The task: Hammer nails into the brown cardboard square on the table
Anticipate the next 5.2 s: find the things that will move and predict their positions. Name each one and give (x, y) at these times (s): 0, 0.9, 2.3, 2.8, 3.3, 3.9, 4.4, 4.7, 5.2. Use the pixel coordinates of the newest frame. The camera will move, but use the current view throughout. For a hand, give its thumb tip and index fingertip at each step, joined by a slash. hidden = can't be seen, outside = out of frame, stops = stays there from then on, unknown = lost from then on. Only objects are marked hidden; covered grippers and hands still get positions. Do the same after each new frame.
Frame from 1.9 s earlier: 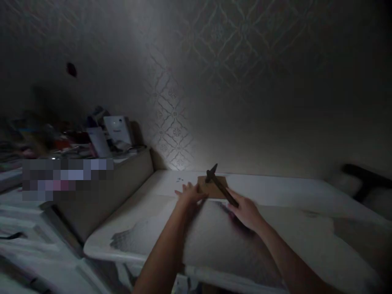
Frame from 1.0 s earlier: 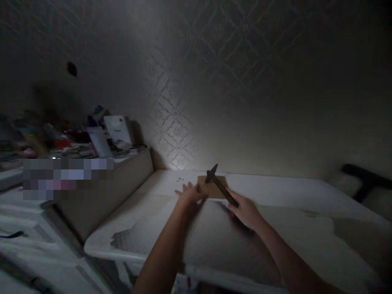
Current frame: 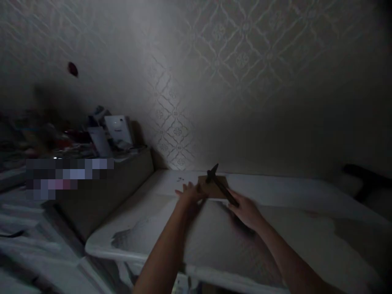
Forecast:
hammer with wooden handle: (224, 189) (223, 189) (224, 189) (224, 189) (223, 189) (224, 189) (228, 189) (237, 188) (247, 192)
right hand: (230, 205)/(224, 188) (230, 205)/(224, 188) (230, 205)/(224, 187) (229, 204)/(224, 187) (229, 205)/(224, 188) (230, 205)/(225, 187) (232, 204)/(226, 188) (237, 199)/(234, 187) (245, 197)/(242, 197)

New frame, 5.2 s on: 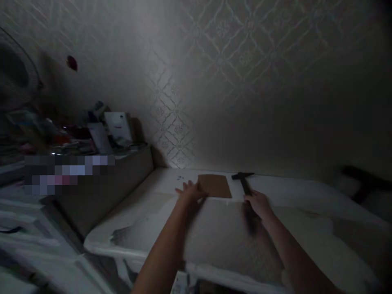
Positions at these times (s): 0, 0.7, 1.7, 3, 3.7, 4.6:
hammer with wooden handle: (247, 191) (250, 193) (252, 194) (253, 197) stops
small metal nail: hidden hidden hidden hidden (189, 178) (184, 197)
left hand: (208, 194)/(200, 183) (209, 193)/(200, 185) (190, 182)/(185, 178) (195, 177)/(196, 177) (187, 175)/(189, 175) (182, 204)/(182, 201)
right hand: (245, 197)/(242, 197) (249, 199)/(247, 200) (251, 198)/(253, 194) (222, 207)/(217, 201) stops

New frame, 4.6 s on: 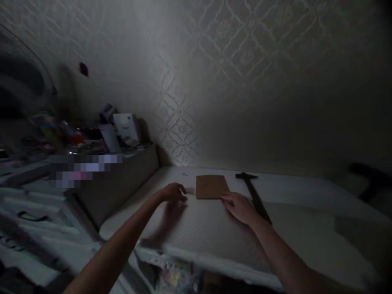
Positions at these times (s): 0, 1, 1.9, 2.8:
small metal nail: (187, 194) (206, 175) (206, 182) (207, 183)
left hand: (186, 200)/(185, 197) (205, 177)/(205, 177) (209, 182)/(209, 184) (210, 183)/(209, 184)

